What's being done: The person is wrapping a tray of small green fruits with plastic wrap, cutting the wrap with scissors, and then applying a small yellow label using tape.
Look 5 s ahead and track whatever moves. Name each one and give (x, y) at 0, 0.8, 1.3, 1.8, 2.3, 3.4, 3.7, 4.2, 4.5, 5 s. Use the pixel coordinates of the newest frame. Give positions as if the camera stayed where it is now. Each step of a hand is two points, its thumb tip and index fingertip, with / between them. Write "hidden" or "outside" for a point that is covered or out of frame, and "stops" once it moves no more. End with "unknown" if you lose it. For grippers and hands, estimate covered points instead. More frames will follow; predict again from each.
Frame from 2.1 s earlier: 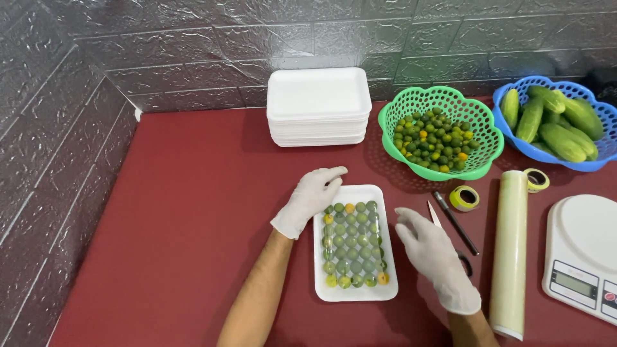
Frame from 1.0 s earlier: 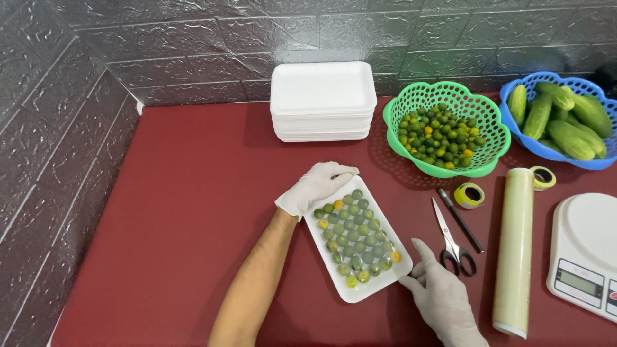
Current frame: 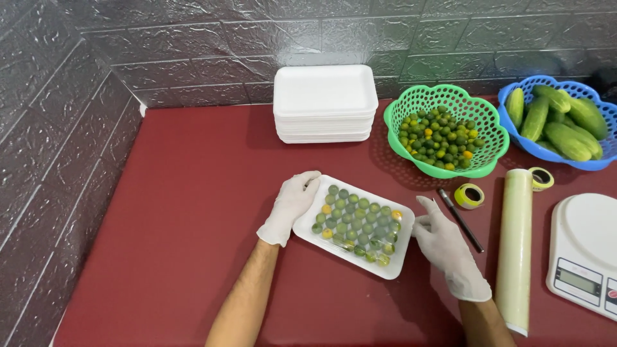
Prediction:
plastic-wrapped white tray of small green fruits: (355, 226) (360, 212) (362, 208) stops
roll of neon yellow labels: (469, 196) (469, 196) (469, 196) (469, 196) (465, 194) (421, 190) (397, 201) (379, 200) stops
left hand: (316, 180)/(318, 175) (311, 187)/(308, 182) (311, 186)/(309, 180) (310, 186)/(309, 178) (305, 189)/(303, 173) (376, 200)/(384, 173) (391, 209)/(400, 184) (379, 198)/(379, 182) (374, 199)/(373, 183) (372, 197)/(375, 181)
right hand: (415, 228)/(419, 198) (406, 195)/(409, 172) (405, 189)/(405, 167) (409, 193)/(409, 172) (448, 191)/(455, 180) (416, 196)/(426, 180) (401, 205)/(402, 185) (384, 207)/(384, 198) (387, 209)/(388, 196) (380, 210)/(375, 204)

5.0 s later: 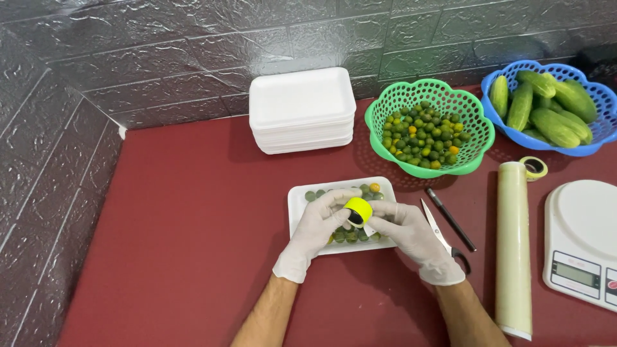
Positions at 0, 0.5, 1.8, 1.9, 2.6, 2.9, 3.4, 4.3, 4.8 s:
roll of neon yellow labels: (358, 212) (352, 212) (355, 217) (356, 220) (356, 238) (355, 239) (351, 234) (351, 218) (352, 218)
black pen: (450, 219) (450, 219) (395, 207) (394, 210) (376, 229) (376, 228) (375, 225) (429, 212) (415, 226)
left hand: (352, 208)/(355, 191) (356, 209)/(357, 195) (352, 207)/(364, 201) (350, 208)/(363, 203) (362, 233)/(373, 229) (361, 235)/(373, 231) (357, 227)/(367, 225) (350, 209)/(362, 209) (352, 210)/(365, 208)
right hand: (360, 222)/(355, 215) (374, 213)/(373, 203) (390, 204)/(387, 191) (386, 206)/(384, 195) (368, 230)/(371, 229) (365, 233)/(368, 229) (373, 233)/(366, 209) (408, 217)/(397, 214) (373, 231)/(378, 229)

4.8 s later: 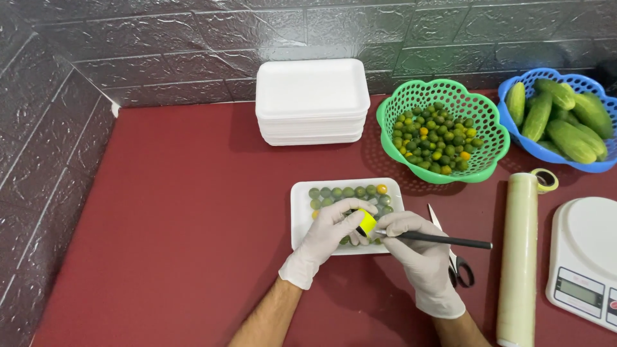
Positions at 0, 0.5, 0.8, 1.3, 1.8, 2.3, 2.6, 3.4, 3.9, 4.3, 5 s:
black pen: (436, 239) (431, 251) stops

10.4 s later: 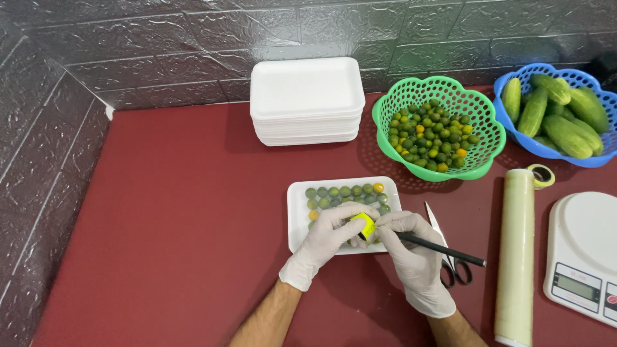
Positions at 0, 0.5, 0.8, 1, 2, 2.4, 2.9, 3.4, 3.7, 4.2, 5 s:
roll of neon yellow labels: (362, 227) (364, 227) (363, 227) (363, 227) (365, 234) (368, 244) (378, 247) (375, 238) (368, 227) stops
black pen: (431, 245) (433, 246) (433, 245) (431, 245) (446, 230) (434, 219) (431, 229) (468, 226) (430, 181) (424, 209) (424, 211)
left hand: (364, 219)/(378, 217) (365, 220)/(379, 217) (365, 220)/(379, 218) (365, 219)/(379, 218) (366, 229)/(380, 227) (369, 241)/(385, 241) (378, 238)/(393, 242) (374, 232)/(386, 225) (366, 219)/(378, 210) stops
right hand: (379, 230)/(385, 236) (379, 232)/(385, 238) (381, 230)/(387, 236) (381, 230)/(387, 236) (397, 216)/(403, 217) (397, 210)/(389, 217) (388, 212)/(364, 205) (436, 201)/(416, 190) (435, 198)/(427, 192) (423, 221)/(426, 214) (426, 222)/(432, 212)

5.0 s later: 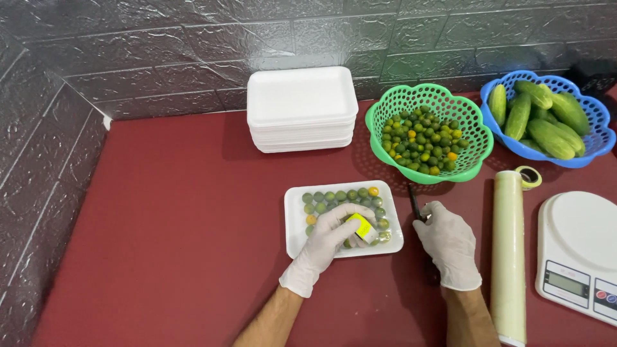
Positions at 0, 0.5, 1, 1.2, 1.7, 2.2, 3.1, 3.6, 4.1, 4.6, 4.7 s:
left hand: (360, 218)/(371, 208) (358, 218)/(371, 215) (362, 222)/(373, 209) (372, 232)/(378, 209) (377, 237)/(380, 211) (368, 238)/(371, 210) (367, 229)/(369, 215) stops
right hand: (420, 224)/(426, 213) (391, 220)/(388, 213) (365, 239)/(363, 219) (370, 237)/(371, 218) (372, 235)/(372, 219) (376, 226)/(377, 218) (382, 223)/(382, 219) (383, 221)/(383, 218) stops

